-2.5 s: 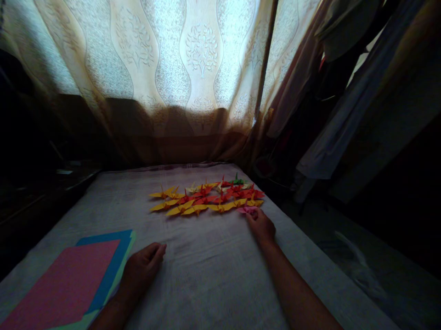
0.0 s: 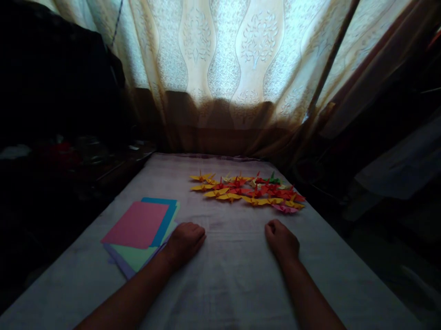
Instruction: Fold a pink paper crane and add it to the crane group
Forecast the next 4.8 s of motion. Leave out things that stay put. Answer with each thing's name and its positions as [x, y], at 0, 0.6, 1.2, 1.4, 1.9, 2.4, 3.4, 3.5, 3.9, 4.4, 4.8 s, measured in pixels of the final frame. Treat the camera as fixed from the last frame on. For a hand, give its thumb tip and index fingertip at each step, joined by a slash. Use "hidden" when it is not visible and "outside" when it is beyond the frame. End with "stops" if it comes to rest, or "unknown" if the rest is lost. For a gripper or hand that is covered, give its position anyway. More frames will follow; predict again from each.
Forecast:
pink square paper sheet: [137, 224] [136, 222] [137, 224] [175, 219] [204, 234] [206, 233] [223, 223] [220, 222] [219, 231] stops
left hand: [203, 236]/[200, 241] [152, 228]/[148, 223] [140, 218]/[145, 217] [183, 220]/[187, 214] [198, 237]/[198, 224] [203, 249]/[202, 231] [184, 226]/[187, 211] [185, 227]/[186, 210] [211, 266]/[214, 243] [211, 265]/[214, 246] [201, 242]/[202, 243]
right hand: [268, 226]/[268, 229] [269, 229]/[268, 230] [270, 232]/[268, 230] [270, 231]/[268, 229] [270, 232]/[267, 230] [269, 233]/[264, 230] [247, 221]/[241, 221] [245, 219]/[240, 220] [241, 232]/[240, 218] [234, 241]/[229, 238] [238, 243]/[231, 242]

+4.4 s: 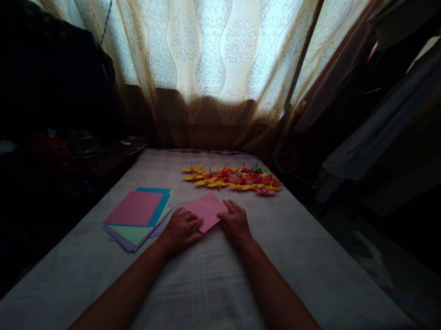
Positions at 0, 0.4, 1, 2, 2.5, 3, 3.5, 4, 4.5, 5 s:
left hand: [201, 237]/[204, 223] [192, 221]/[194, 222] [206, 226]/[213, 216] [218, 236]/[219, 218] stops
right hand: [221, 219]/[217, 217] [225, 219]/[219, 219] [223, 214]/[222, 213] [225, 213]/[224, 214] [225, 212]/[224, 214] [225, 212]/[223, 214] [237, 206]/[235, 206] [224, 221]/[229, 208] stops

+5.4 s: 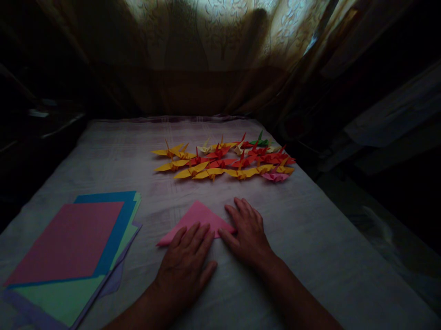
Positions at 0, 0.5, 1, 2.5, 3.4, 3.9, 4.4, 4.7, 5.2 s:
pink square paper sheet: [198, 221] [197, 221] [198, 221] [198, 227] [183, 234] [184, 235] [190, 245] [193, 236] [194, 233]
left hand: [213, 260]/[214, 233] [212, 260]/[214, 233] [214, 262]/[219, 238] [170, 249]/[168, 239] [164, 252]/[171, 251] [156, 263]/[161, 263] [174, 269]/[177, 269] [169, 250]/[175, 235] [182, 261]/[193, 246]
right hand: [222, 228]/[226, 208] [228, 231]/[230, 206] [237, 230]/[236, 206] [237, 227]/[236, 206] [212, 243]/[197, 243] [225, 243]/[214, 245] [221, 253]/[213, 245] [221, 247]/[218, 252] [224, 240]/[223, 245]

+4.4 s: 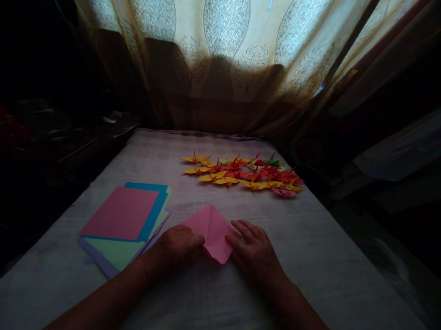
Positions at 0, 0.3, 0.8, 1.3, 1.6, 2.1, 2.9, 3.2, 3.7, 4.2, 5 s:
pink square paper sheet: [209, 232] [212, 226] stops
left hand: [197, 246]/[199, 248] [193, 233]/[198, 222] [204, 242]/[212, 233] [213, 264]/[219, 233] [213, 263]/[220, 233] [212, 261]/[219, 233] [214, 259]/[218, 233] [214, 259]/[218, 233] [213, 260]/[222, 240] [196, 258]/[205, 234] [194, 226]/[192, 216]
right hand: [234, 245]/[227, 236] [235, 239]/[231, 244] [237, 236]/[235, 240] [237, 234]/[234, 237] [236, 235]/[234, 240] [235, 234]/[234, 238] [228, 231]/[234, 213] [232, 237]/[241, 212] [242, 241]/[247, 216] stops

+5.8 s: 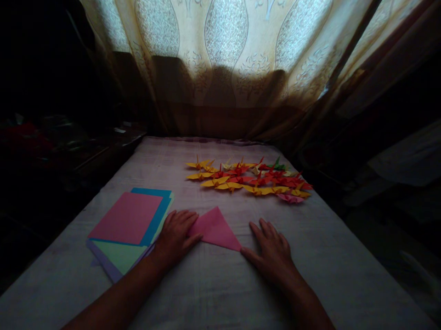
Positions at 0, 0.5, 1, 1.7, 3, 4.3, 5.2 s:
left hand: [199, 234]/[198, 217] [194, 228]/[199, 226] [193, 233]/[200, 235] [196, 240]/[203, 241] [219, 267]/[221, 235] [219, 267]/[222, 235] [213, 267]/[220, 240]
right hand: [245, 247]/[251, 225] [247, 243]/[251, 221] [245, 248]/[235, 226] [243, 247]/[236, 244] [234, 226]/[233, 226] [226, 232]/[230, 226] [237, 235]/[239, 225]

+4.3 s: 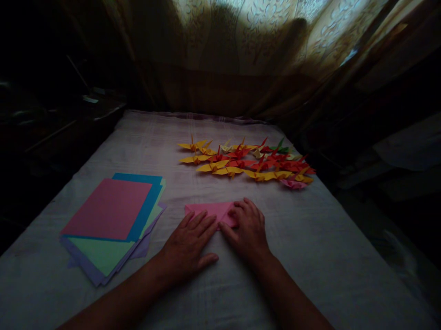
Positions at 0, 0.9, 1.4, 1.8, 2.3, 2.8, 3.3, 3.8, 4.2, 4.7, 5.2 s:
left hand: [217, 259]/[220, 225] [211, 260]/[218, 230] [174, 262]/[189, 234] [188, 222]/[186, 207] [196, 231]/[202, 230] [197, 239]/[208, 222] [197, 244]/[203, 236] [195, 223]/[204, 210] [215, 257]/[219, 224] stops
right hand: [224, 222]/[229, 215] [235, 223]/[238, 213] [236, 224]/[238, 213] [235, 223]/[238, 213] [239, 220]/[232, 205] [241, 227]/[230, 226] [243, 232]/[232, 227] [233, 215]/[234, 221] [233, 214]/[232, 214] [232, 211]/[234, 201] [231, 213]/[233, 203]

